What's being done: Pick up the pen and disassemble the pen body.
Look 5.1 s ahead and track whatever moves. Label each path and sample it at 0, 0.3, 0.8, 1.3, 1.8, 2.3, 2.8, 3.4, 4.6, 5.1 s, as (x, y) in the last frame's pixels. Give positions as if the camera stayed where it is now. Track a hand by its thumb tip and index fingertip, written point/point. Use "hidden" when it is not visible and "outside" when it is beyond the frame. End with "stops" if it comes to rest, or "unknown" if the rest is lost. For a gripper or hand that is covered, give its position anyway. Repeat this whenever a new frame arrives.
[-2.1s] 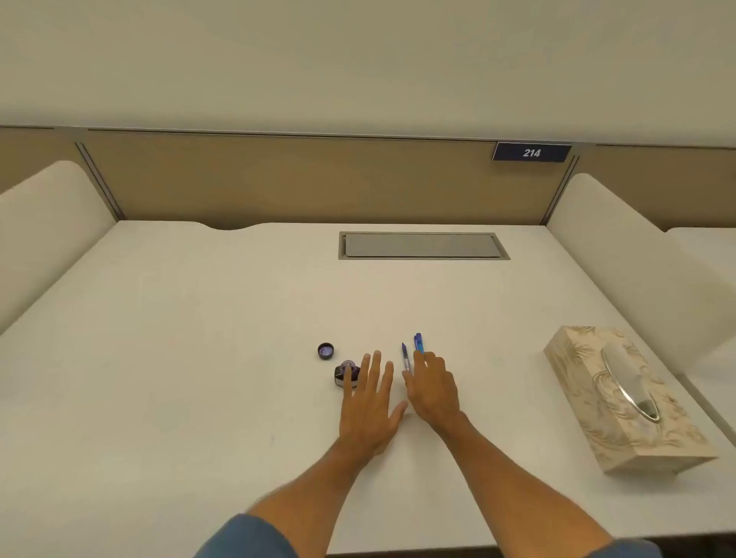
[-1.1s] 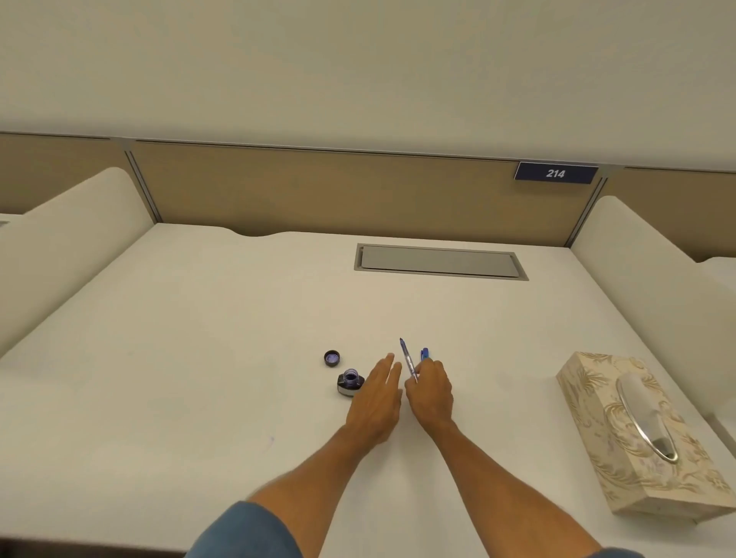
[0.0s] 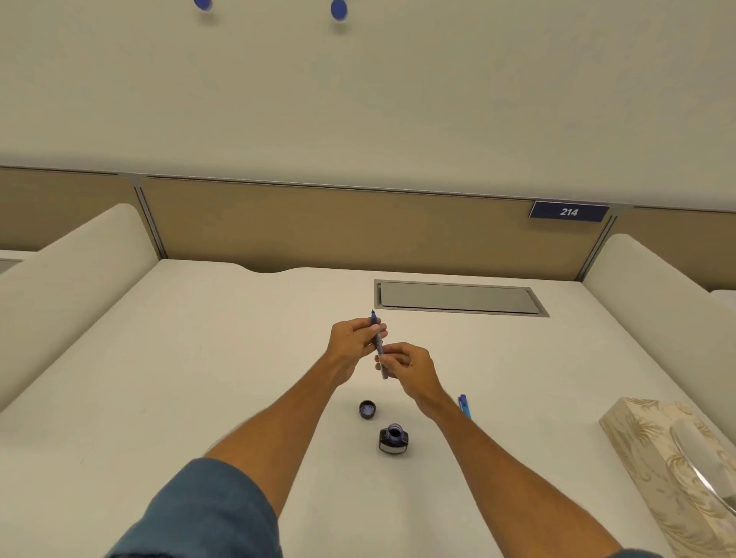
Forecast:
blue pen nib section with red-tipped converter: (376, 328) (367, 323) (353, 320) (349, 322) (353, 316) (362, 313) (364, 311) (366, 310) (371, 315) (372, 317)
silver pen barrel: (383, 362) (370, 355) (357, 353) (349, 356) (357, 350) (370, 347) (373, 344) (375, 342) (385, 348) (387, 350)
left hand: (377, 331)/(379, 326) (364, 325)/(369, 321) (350, 323)/(356, 320) (346, 326)/(352, 323) (352, 320)/(357, 316) (361, 315)/(366, 312) (361, 314)/(367, 311) (363, 311)/(370, 310) (367, 317)/(374, 312) (367, 318)/(375, 314)
right hand: (383, 356)/(380, 352) (371, 352)/(367, 351) (353, 352)/(357, 348) (348, 354)/(346, 353) (354, 343)/(353, 344) (371, 335)/(363, 338) (370, 338)/(371, 334) (374, 335)/(373, 333) (379, 339)/(384, 338) (377, 342)/(386, 339)

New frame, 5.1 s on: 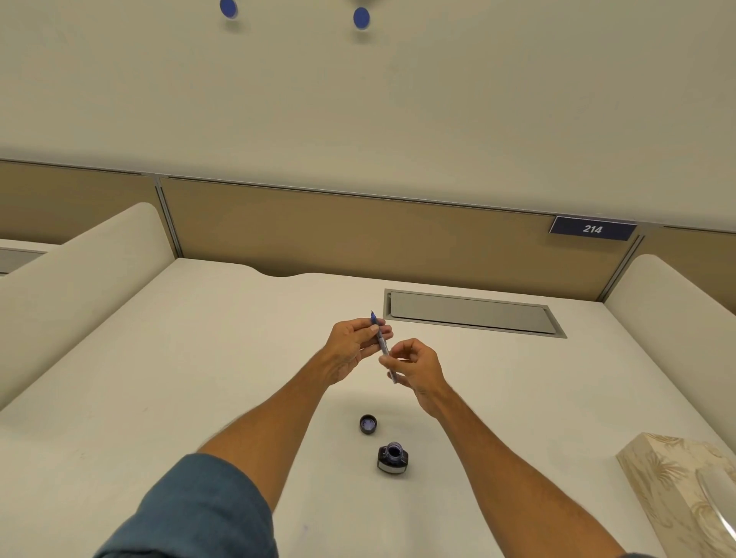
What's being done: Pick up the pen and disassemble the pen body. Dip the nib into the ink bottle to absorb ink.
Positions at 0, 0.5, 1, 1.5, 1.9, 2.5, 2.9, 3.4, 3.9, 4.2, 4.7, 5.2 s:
blue pen nib section with red-tipped converter: (377, 329) (376, 329) (373, 337) (398, 378) (398, 383) (401, 367) (405, 353) (407, 384) (398, 420) (397, 431) stops
silver pen barrel: (390, 366) (390, 369) (423, 397) (458, 438) (457, 441) (462, 467) stops
left hand: (372, 330)/(381, 326) (370, 328)/(380, 324) (365, 329)/(372, 325) (392, 369)/(398, 365) (393, 374)/(398, 370) (395, 357)/(400, 352) (388, 333)/(403, 343) (402, 377)/(404, 377) (396, 428)/(394, 415) (397, 456)/(398, 426) (404, 462)/(401, 428) (398, 459)/(400, 425)
right hand: (380, 356)/(390, 354) (378, 365)/(389, 360) (420, 400)/(421, 391) (460, 448)/(460, 438) (453, 451)/(461, 443) (416, 382)/(420, 385) (421, 365)/(420, 360) (416, 363)/(418, 352) (398, 400)/(394, 389) (397, 414)/(393, 404) stops

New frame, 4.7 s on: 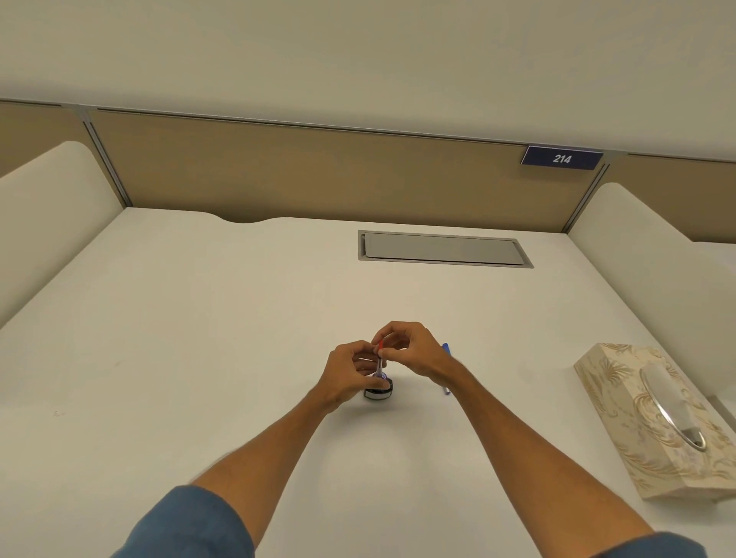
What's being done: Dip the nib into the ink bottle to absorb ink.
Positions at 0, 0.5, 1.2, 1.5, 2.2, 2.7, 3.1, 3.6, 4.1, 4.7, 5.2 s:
left hand: (387, 387)/(383, 357) (381, 385)/(382, 355) (380, 374)/(378, 351) stops

